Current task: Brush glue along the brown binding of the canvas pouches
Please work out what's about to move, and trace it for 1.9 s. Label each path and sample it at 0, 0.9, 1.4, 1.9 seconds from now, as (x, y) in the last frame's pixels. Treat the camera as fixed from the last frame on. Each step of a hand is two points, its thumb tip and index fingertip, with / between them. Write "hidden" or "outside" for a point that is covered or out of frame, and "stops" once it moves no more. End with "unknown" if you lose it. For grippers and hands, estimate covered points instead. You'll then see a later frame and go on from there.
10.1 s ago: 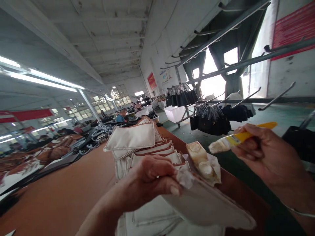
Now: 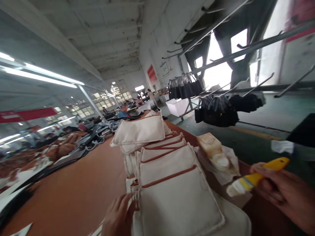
yellow-handled glue brush: (253, 179) (224, 158) (222, 165) (247, 171)
brown-trimmed canvas pouch: (177, 205) (198, 195) (202, 203) (204, 206)
left hand: (136, 204)/(136, 198) (204, 181)/(207, 185) (211, 191)/(204, 193) (213, 187)/(208, 189)
right hand: (257, 167)/(264, 185) (224, 151)/(224, 158) (224, 157)/(225, 165) (247, 156)/(244, 164)

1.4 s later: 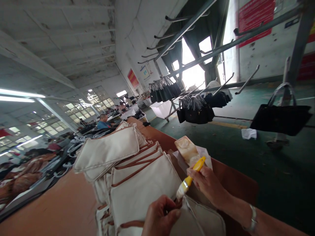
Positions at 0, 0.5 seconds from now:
yellow-handled glue brush: (190, 179) (206, 186)
brown-trimmed canvas pouch: (177, 224) (175, 233)
right hand: (190, 169)/(193, 178) (205, 170)/(205, 177)

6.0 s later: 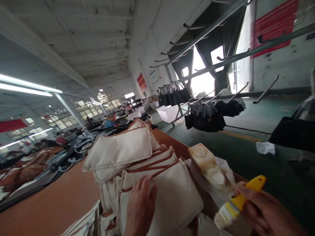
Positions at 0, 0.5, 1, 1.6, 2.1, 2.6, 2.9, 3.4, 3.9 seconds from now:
yellow-handled glue brush: (239, 202) (234, 167) (241, 188) (230, 181) (234, 174) (236, 180) (277, 151) (264, 186) (232, 191)
brown-trimmed canvas pouch: (165, 200) (170, 199) (185, 216) outside outside outside outside outside outside
left hand: (151, 187)/(149, 179) (174, 173)/(173, 174) (171, 196)/(172, 202) (200, 216)/(199, 213) outside outside outside outside (172, 196)/(167, 201)
right hand: (242, 188)/(240, 197) (231, 167)/(229, 171) (237, 187)/(233, 189) (225, 168)/(226, 174) (232, 167)/(231, 175) (232, 169)/(237, 177) (275, 140)/(276, 147) (264, 173)/(275, 187) (232, 178)/(242, 193)

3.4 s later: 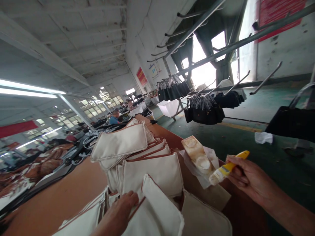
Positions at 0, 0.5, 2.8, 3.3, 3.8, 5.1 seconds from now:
yellow-handled glue brush: (228, 168) (203, 172) hidden hidden (222, 179) (241, 177)
brown-trimmed canvas pouch: (154, 214) (172, 207) outside outside hidden hidden
brown-trimmed canvas pouch: (155, 174) (155, 174) (155, 174) (155, 174) (149, 179) (160, 186)
left hand: (135, 210)/(138, 210) (163, 179)/(159, 183) outside (100, 193)/(100, 186) (171, 160)/(170, 156) (150, 174)/(151, 176)
right hand: (229, 158)/(236, 168) (204, 162)/(211, 173) unknown

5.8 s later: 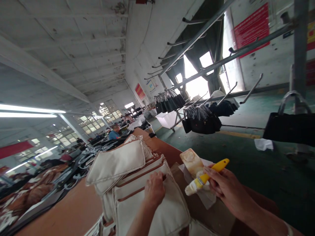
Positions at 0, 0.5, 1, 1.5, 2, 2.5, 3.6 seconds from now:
yellow-handled glue brush: (206, 177) (205, 172) (185, 172) (190, 170) (220, 177) (264, 168) (181, 182)
brown-trimmed canvas pouch: (150, 210) (153, 209) (160, 220) (168, 230) outside outside outside
left hand: (160, 185)/(163, 180) (167, 188)/(169, 181) (173, 195)/(171, 196) (177, 212)/(174, 215) (162, 219)/(165, 223) outside (173, 222)/(177, 214)
right hand: (207, 168)/(209, 177) (205, 165)/(206, 169) (182, 168)/(185, 172) (187, 167)/(189, 173) (217, 169)/(220, 177) (258, 159)/(265, 168) (178, 175)/(181, 179)

